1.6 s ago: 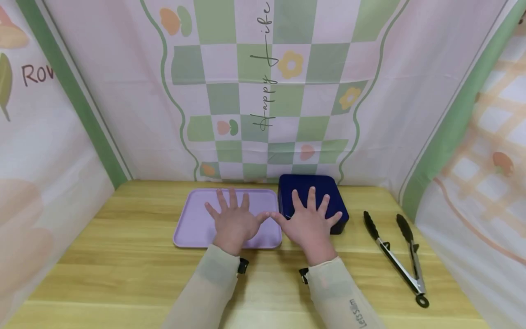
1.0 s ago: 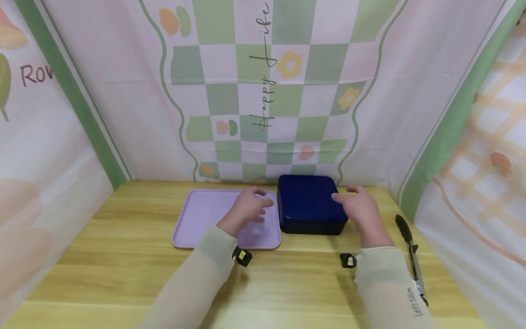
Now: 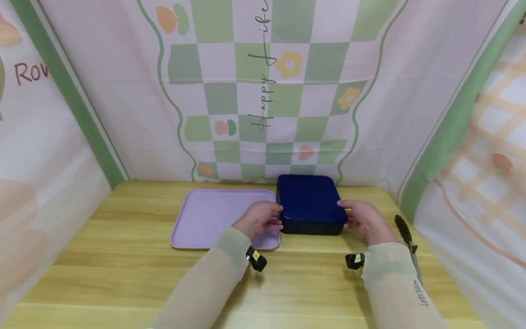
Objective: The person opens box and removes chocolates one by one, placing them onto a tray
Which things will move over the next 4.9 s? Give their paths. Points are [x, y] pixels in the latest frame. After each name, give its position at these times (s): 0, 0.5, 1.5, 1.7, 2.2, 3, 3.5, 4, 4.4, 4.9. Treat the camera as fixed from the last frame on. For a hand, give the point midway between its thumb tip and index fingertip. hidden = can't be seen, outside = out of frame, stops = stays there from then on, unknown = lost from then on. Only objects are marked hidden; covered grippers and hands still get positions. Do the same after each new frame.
dark blue box lid: [310, 198] [309, 198] [309, 200] [309, 202] [308, 210] [312, 226] [322, 246] [326, 269] [324, 273] [325, 277]
left hand: [292, 208] [292, 208] [290, 203] [289, 201] [286, 208] [289, 216] [296, 236] [299, 260] [299, 265] [297, 268]
right hand: [350, 203] [349, 207] [351, 211] [350, 211] [349, 209] [355, 219] [364, 236] [366, 256] [364, 262] [364, 266]

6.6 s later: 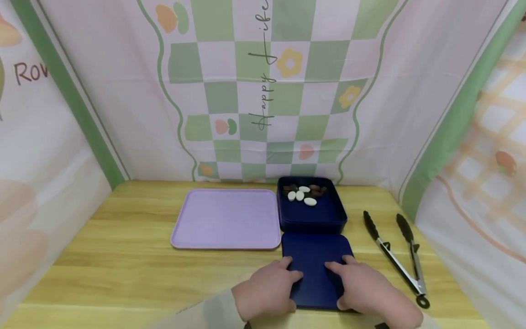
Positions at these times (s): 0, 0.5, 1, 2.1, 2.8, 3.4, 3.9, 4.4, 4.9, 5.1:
black and steel tongs: [400, 257] [400, 257] [400, 257] [400, 257] [400, 257] [400, 257] [400, 257] [400, 257] [383, 260] [381, 250]
left hand: [311, 291] [281, 264] [223, 233] [222, 246] [221, 252] unknown
right hand: [342, 286] [342, 285] [342, 285] [342, 286] [342, 285] [344, 281] [385, 238] [428, 244] [422, 260] [420, 253]

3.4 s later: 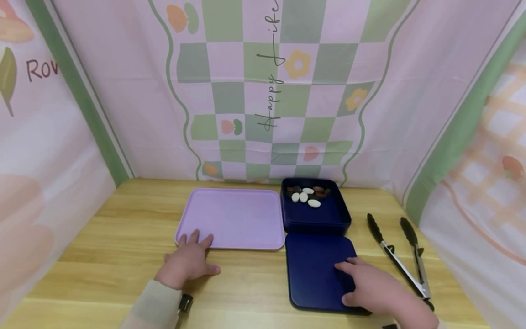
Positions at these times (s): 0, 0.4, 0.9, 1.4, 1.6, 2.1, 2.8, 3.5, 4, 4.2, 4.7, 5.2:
black and steel tongs: [405, 260] [405, 260] [405, 260] [403, 259] [400, 251] [403, 237] [422, 219] [426, 223] [436, 221] [436, 218] [428, 205] [401, 189]
right hand: [348, 283] [390, 240] [432, 248] [426, 264] [424, 257] [435, 246] [457, 216] [453, 209] [468, 214] [474, 212] [468, 201] [439, 183]

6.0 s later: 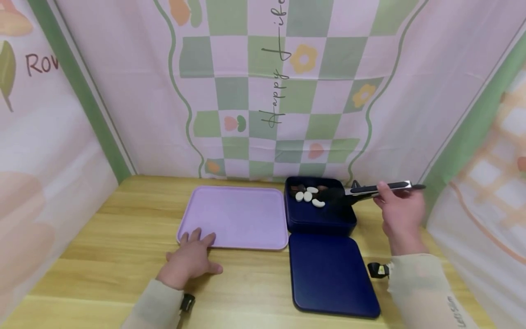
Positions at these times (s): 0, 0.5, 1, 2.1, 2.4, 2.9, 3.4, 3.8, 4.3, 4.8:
black and steel tongs: [367, 193] [362, 192] [361, 193] [364, 197] [366, 196] [365, 189] [348, 176] [318, 172] [270, 179] [244, 186]
white oval chocolate: [318, 203] [318, 203] [318, 203] [314, 196] [315, 194] [313, 177] [295, 167] [266, 171] [226, 183] [207, 189]
right hand: [398, 181] [391, 180] [387, 181] [393, 189] [396, 190] [394, 185] [377, 169] [343, 163] [295, 169] [268, 178]

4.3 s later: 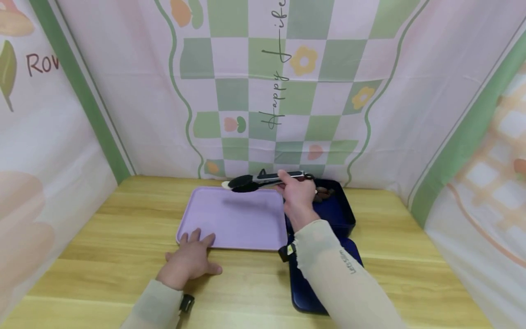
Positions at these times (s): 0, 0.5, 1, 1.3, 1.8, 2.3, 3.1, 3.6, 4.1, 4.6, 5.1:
black and steel tongs: [270, 180] [243, 187] [233, 189] [233, 187] [251, 177] [281, 161] [337, 165] [336, 172] [336, 174] [337, 175] [336, 178]
white oval chocolate: [226, 185] [207, 190] [202, 193] stops
right hand: [294, 170] [268, 179] [256, 181] [256, 181] [275, 167] [303, 144] [352, 151] [351, 160] [350, 163] [349, 165] [351, 167]

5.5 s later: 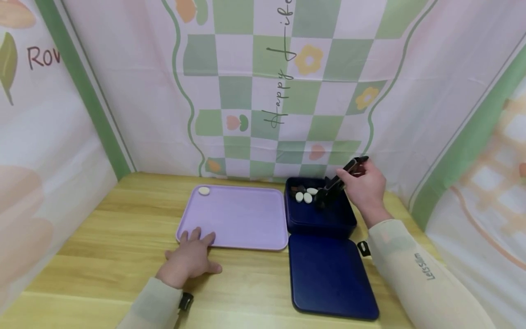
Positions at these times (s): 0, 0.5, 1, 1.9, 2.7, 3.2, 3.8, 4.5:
black and steel tongs: [340, 180] [350, 176] [345, 173] [277, 174] [256, 181] [254, 180] [265, 175] [312, 160]
dark oval chocolate: hidden hidden [301, 180] [243, 186] [226, 190] stops
right hand: [354, 169] [371, 162] [371, 161] [300, 163] [278, 175] [276, 174] [291, 167] [339, 150]

